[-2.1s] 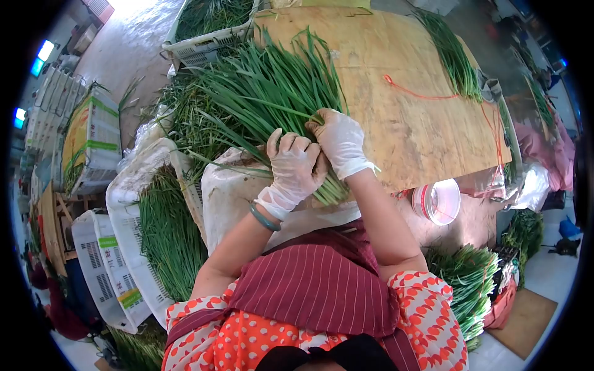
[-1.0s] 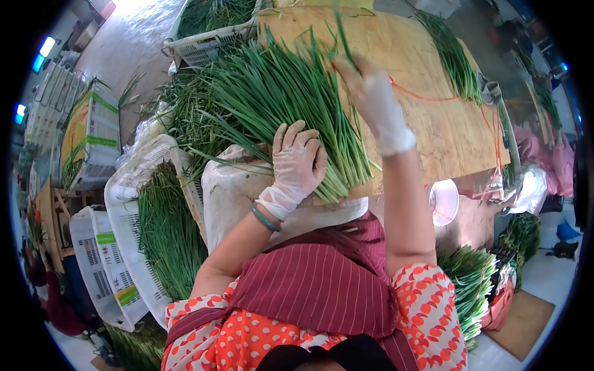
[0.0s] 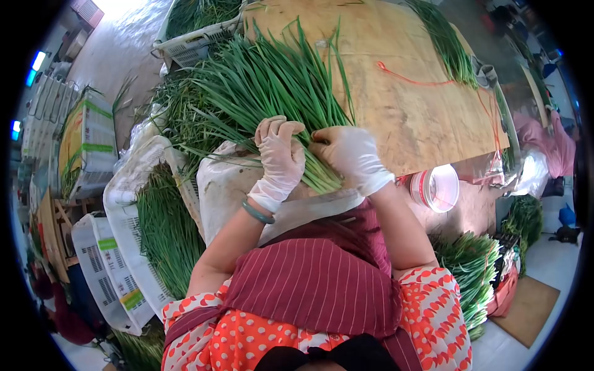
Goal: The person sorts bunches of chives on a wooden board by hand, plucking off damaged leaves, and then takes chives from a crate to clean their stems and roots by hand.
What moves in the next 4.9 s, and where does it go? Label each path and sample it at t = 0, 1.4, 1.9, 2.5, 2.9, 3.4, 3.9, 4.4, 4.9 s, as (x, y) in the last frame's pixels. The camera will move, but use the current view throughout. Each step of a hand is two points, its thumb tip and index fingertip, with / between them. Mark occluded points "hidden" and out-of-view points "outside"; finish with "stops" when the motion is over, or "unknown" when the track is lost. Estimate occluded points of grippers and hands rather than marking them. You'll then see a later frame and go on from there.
bunch of cleaned chives: (281, 100) (274, 96) (279, 91) (276, 88) (268, 94) (264, 96) (263, 91) (259, 98) (289, 100)
left hand: (293, 142)/(300, 124) (297, 137)/(301, 118) (305, 139)/(320, 108) (310, 139)/(318, 111) (312, 140)/(320, 123) (314, 138)/(325, 112) (315, 137)/(322, 110) (312, 139)/(315, 112) (308, 137)/(327, 106)
right hand: (314, 144)/(321, 142) (335, 124)/(347, 91) (354, 118)/(362, 99) (344, 107)/(372, 82) (283, 70)/(281, 63) (280, 46)/(283, 51) outside (203, 38)/(209, 36) (356, 137)/(364, 132)

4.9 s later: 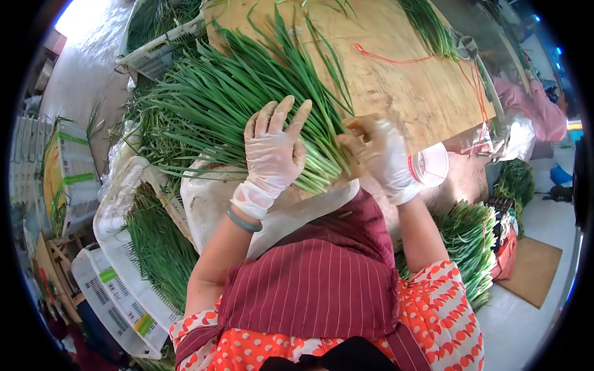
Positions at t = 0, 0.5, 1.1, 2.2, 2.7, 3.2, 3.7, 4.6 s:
bunch of cleaned chives: (265, 102) (270, 103) (264, 103) (260, 100) (256, 100) (254, 93) (267, 92) (296, 92)
red tying string: (392, 60) (392, 60) (392, 60) (392, 60) (392, 60) (392, 60) (406, 60) (411, 93)
left hand: (291, 140)/(308, 104) (290, 142)/(308, 99) (288, 146)/(299, 101) (287, 138)/(295, 122) (287, 139)/(295, 126) (283, 134)/(288, 106) (310, 134)/(319, 105) (249, 191)/(236, 159)
right hand: (344, 133)/(351, 125) (359, 146)/(376, 114) (322, 119)/(332, 87) (322, 138)/(323, 138) (328, 134)/(325, 137) (335, 107)/(344, 104) (360, 59)/(364, 43) (378, 115)/(385, 106)

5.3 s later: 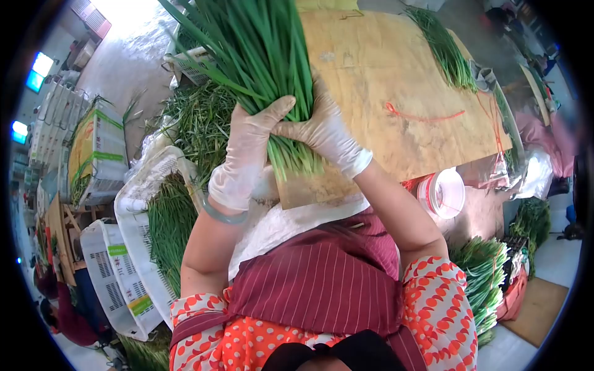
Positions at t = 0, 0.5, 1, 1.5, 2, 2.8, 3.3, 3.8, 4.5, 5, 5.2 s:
bunch of cleaned chives: (271, 74) (298, 56) (302, 98) (306, 100) (306, 94) (303, 103) (298, 65) (320, 42) (418, 42) (429, 86) (433, 81)
left hand: (292, 99)/(278, 78) (319, 98)/(302, 68) (307, 95)/(302, 89) (303, 95)/(301, 93) (313, 118)/(269, 98) (307, 102)/(292, 95) (310, 67)/(290, 51) (334, 76)/(320, 52) (429, 30)/(431, 34) (445, 92)/(444, 96) (448, 92)/(444, 95)
right hand: (266, 132)/(298, 61) (287, 116)/(304, 69) (310, 101)/(328, 85) (344, 144)/(349, 138) (325, 172)/(327, 168) (311, 114)/(333, 105) (291, 112)/(332, 48) (305, 98)/(331, 45) (431, 60)/(443, 30) (437, 106)/(446, 99) (437, 109)/(450, 100)

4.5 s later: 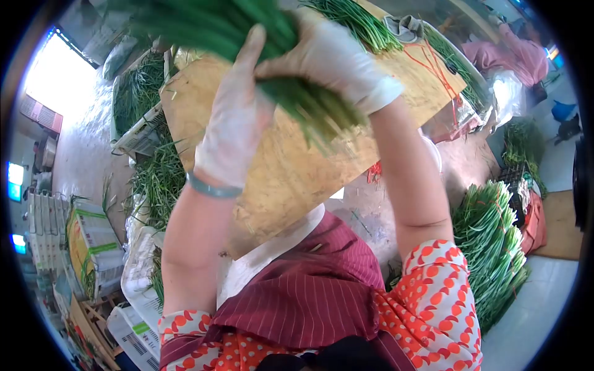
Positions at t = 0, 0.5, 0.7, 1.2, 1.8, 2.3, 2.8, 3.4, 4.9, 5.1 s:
bunch of cleaned chives: (260, 51) (331, 76) (330, 71) (325, 77) (333, 88) (335, 88) (334, 93) (331, 89) stops
left hand: (255, 34)/(273, 31) (348, 72)/(353, 76) (351, 70)/(352, 75) (344, 91)/(344, 93) (369, 103)/(369, 82) (354, 95)/(361, 74) (326, 82)/(296, 62) (387, 118)/(390, 109) (336, 127)/(341, 119) (314, 119)/(312, 105)
right hand: (263, 71)/(277, 19) (351, 90)/(362, 75) (350, 93)/(364, 75) (349, 96)/(360, 75) (374, 98)/(370, 87) (382, 69)/(379, 67) (378, 74)/(376, 72) (409, 13)/(407, 12) (352, 147)/(382, 98) (357, 140)/(383, 97)

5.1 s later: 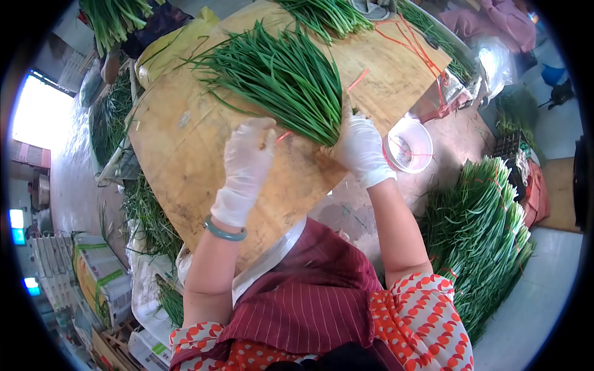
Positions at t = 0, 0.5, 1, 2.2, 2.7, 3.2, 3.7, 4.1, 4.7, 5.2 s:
bunch of cleaned chives: (288, 88) (295, 90) (293, 92) (254, 94) stops
bunch of untrimmed chives: hidden hidden hidden hidden (217, 339) (214, 338) (214, 341) (213, 343) (212, 341) (205, 354)
left hand: (270, 136)/(267, 119) (312, 159)/(296, 134) (294, 149)/(283, 144) (231, 352)/(227, 354) (252, 357)/(237, 365) (241, 359)/(232, 359) (238, 360)/(237, 361) (236, 357)/(234, 359) (236, 357)/(232, 356) (223, 362)/(226, 358)
right hand: (327, 148)/(351, 93) (340, 150)/(361, 99) (311, 85)/(345, 59) (140, 204)/(137, 191) (193, 332)/(186, 329) (206, 322)/(205, 318) (208, 324)/(206, 320) (207, 326)/(207, 321) (208, 328)/(209, 323) (217, 361)/(233, 351)

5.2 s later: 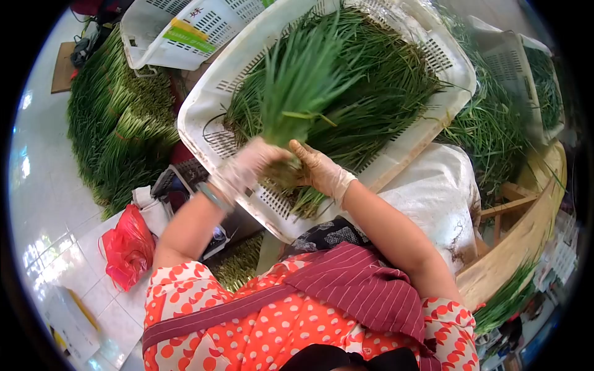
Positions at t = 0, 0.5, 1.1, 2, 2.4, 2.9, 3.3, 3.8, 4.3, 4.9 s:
bunch of untrimmed chives: (295, 102) (318, 119) (351, 115) (572, 232) (526, 255) (519, 263) (550, 258) hidden (535, 312) (565, 249)
left hand: (291, 157)/(292, 154) (321, 181)/(305, 150) (297, 176)/(280, 139) (303, 160)/(288, 125) (514, 232)/(503, 219) (531, 239)/(521, 240) (551, 263)/(550, 255) unknown
right hand: (294, 145)/(290, 152) (310, 154)/(308, 150) (366, 159)/(353, 160) (547, 290)/(545, 260) (505, 282)/(500, 271) (529, 285)/(516, 272) (542, 272)/(551, 249) unknown

